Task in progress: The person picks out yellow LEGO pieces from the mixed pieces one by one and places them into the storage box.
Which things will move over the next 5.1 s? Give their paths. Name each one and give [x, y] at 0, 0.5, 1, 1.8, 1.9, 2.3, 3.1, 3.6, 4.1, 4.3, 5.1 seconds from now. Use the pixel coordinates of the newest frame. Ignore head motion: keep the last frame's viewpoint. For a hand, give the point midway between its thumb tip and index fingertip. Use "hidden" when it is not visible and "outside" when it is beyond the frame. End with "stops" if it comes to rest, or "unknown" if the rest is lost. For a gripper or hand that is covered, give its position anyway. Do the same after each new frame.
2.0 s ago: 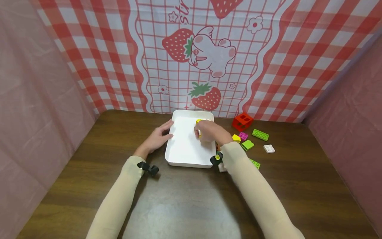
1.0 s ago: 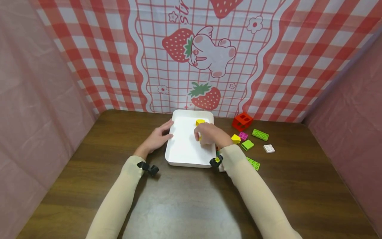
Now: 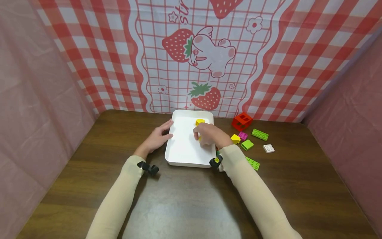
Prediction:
right hand: [203, 143] [202, 143] [202, 144] [203, 140] [203, 139] [203, 138] [206, 139] [208, 140] [209, 141] [212, 141] [225, 136]

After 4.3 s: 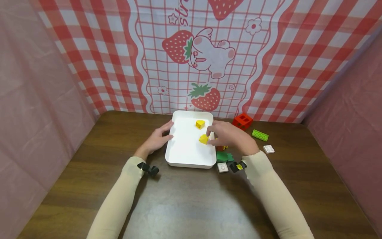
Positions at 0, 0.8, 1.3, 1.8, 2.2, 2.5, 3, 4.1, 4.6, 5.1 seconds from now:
right hand: [212, 142] [225, 137] [225, 138] [224, 141] [224, 144] [224, 144] [224, 147] [223, 149] stops

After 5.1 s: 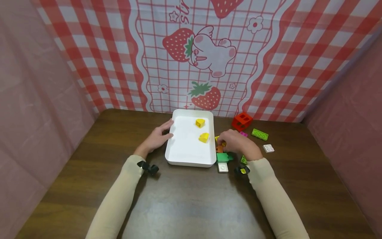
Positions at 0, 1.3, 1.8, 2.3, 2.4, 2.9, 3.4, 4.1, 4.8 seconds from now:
small yellow LEGO brick: [224, 143] [226, 138] [227, 136] [225, 133] [225, 133] [225, 131] [225, 130] [226, 123] [224, 124]
right hand: [223, 149] [225, 143] [225, 141] [223, 137] [223, 137] [223, 134] [222, 133] [223, 128] [222, 129]

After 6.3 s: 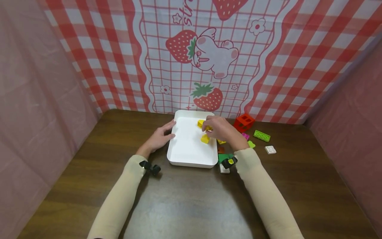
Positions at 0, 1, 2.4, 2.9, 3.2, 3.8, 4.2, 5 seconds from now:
small yellow LEGO brick: [209, 129] [199, 130] [198, 144] [198, 146] stops
right hand: [207, 134] [199, 135] [200, 151] [201, 151] [200, 152] [199, 152] [198, 151] [198, 146]

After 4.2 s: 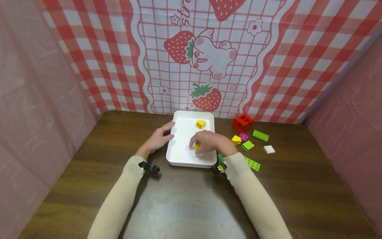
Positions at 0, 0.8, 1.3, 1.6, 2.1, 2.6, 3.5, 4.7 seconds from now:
right hand: [197, 151] [197, 146] [196, 145] [197, 145] [201, 143] [210, 143] [225, 143] [231, 137]

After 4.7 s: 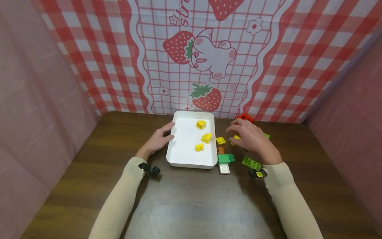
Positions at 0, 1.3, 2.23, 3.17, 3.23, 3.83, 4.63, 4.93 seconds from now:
right hand: [232, 137] [232, 144] stops

